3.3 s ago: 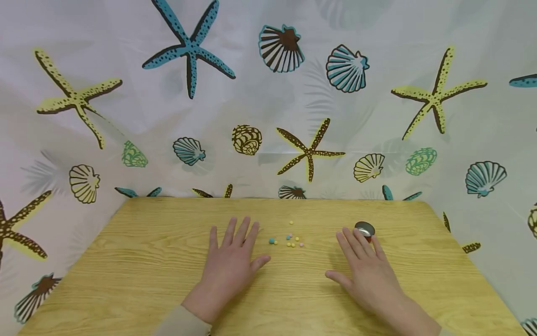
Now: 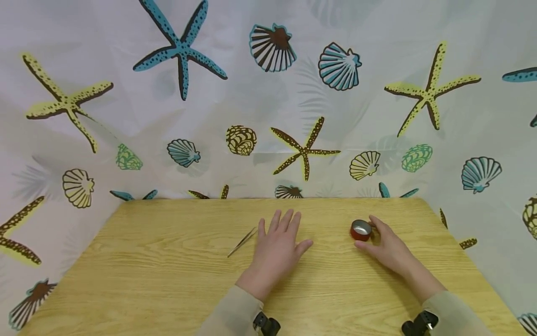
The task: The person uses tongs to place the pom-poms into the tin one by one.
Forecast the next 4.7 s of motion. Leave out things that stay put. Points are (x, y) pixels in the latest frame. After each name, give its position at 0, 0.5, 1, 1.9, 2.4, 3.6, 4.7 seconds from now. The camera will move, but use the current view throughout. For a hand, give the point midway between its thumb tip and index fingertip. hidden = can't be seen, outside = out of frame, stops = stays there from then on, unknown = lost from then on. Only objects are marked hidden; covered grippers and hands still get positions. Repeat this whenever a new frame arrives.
small round red tin: (361, 231) (361, 231) (358, 231) (336, 234) (328, 236) (324, 241) (324, 241)
metal tweezers: (242, 243) (242, 243) (242, 243) (242, 243) (242, 243) (242, 243) (254, 237)
left hand: (288, 220) (283, 221) (272, 220) (249, 224) (241, 226) (235, 234) (234, 236)
right hand: (339, 222) (337, 222) (334, 224) (314, 227) (307, 229) (303, 233) (303, 232)

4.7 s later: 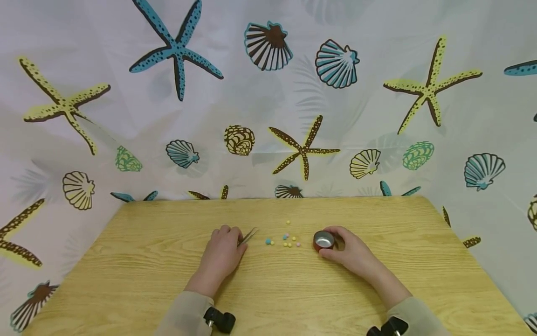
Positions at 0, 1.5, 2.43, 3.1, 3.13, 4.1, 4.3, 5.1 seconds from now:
metal tweezers: (246, 238) (247, 232) (248, 239) (247, 241) (247, 241) (270, 229) (282, 229) (302, 235)
blue pom-pom: (268, 242) (268, 242) (268, 242) (265, 242) (265, 242) (285, 227) (296, 227) (318, 234)
left hand: (234, 236) (235, 229) (239, 235) (236, 237) (236, 237) (255, 226) (265, 226) (284, 231)

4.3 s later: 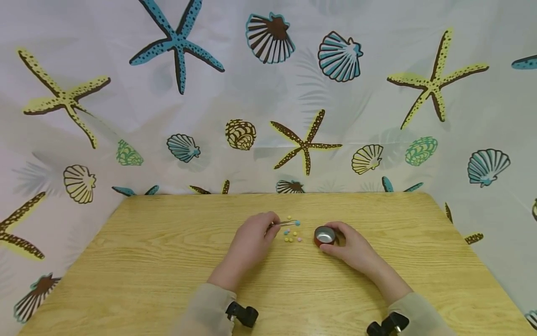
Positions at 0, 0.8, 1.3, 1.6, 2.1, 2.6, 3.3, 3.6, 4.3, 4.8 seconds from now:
metal tweezers: (284, 223) (305, 229) (306, 232) (305, 231) (288, 222) (277, 216) stops
blue pom-pom: (297, 223) (319, 230) (320, 233) (324, 239) stops
left hand: (266, 221) (285, 226) (286, 229) (284, 228) (270, 219) (260, 213) stops

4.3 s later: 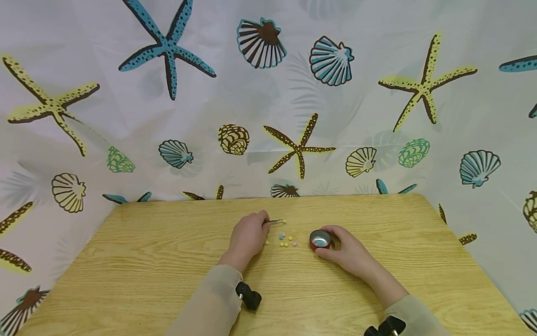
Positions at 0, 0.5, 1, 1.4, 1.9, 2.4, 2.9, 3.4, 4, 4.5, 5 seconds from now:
metal tweezers: (272, 221) (274, 218) (282, 219) (291, 224) (301, 232) (303, 234) (300, 231) (279, 225) (254, 231) (253, 238) (253, 241)
yellow pom-pom: (284, 221) (286, 217) (295, 217) (304, 223) (315, 232) (316, 236) hidden hidden hidden hidden hidden
left hand: (256, 219) (258, 217) (264, 217) (271, 221) (281, 228) (282, 230) (280, 228) (259, 224) (238, 229) (237, 235) (237, 237)

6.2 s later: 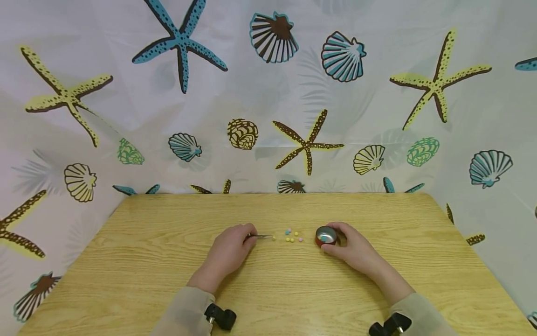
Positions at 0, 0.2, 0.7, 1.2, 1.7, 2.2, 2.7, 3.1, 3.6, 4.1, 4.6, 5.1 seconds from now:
metal tweezers: (261, 236) (261, 234) (273, 226) (296, 224) (306, 228) (308, 232) (307, 232) (301, 227) (278, 224) (276, 228) stops
yellow pom-pom: (274, 238) (274, 236) (287, 226) (310, 224) (319, 230) (322, 235) hidden hidden hidden hidden hidden hidden
left hand: (245, 232) (245, 230) (256, 223) (276, 221) (284, 225) (287, 228) (286, 228) (278, 223) (259, 221) (257, 224) stops

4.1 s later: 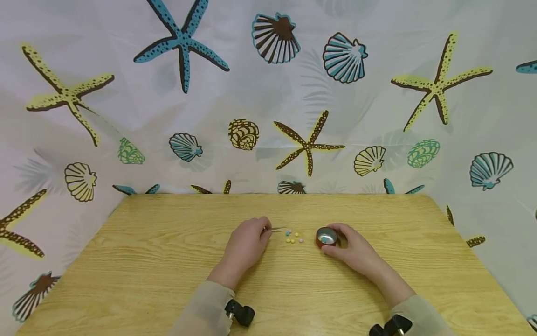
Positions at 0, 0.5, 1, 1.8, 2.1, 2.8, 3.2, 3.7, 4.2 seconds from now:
metal tweezers: (276, 229) (275, 231) (274, 232) (282, 226) (298, 225) (309, 230) (309, 231) (308, 229) (291, 223)
blue pom-pom: (288, 233) (288, 233) (287, 233) (296, 225) (311, 226) (322, 231) (322, 234) hidden hidden
left hand: (257, 225) (256, 227) (255, 227) (264, 222) (277, 222) (287, 226) (287, 228) (286, 226) (271, 221)

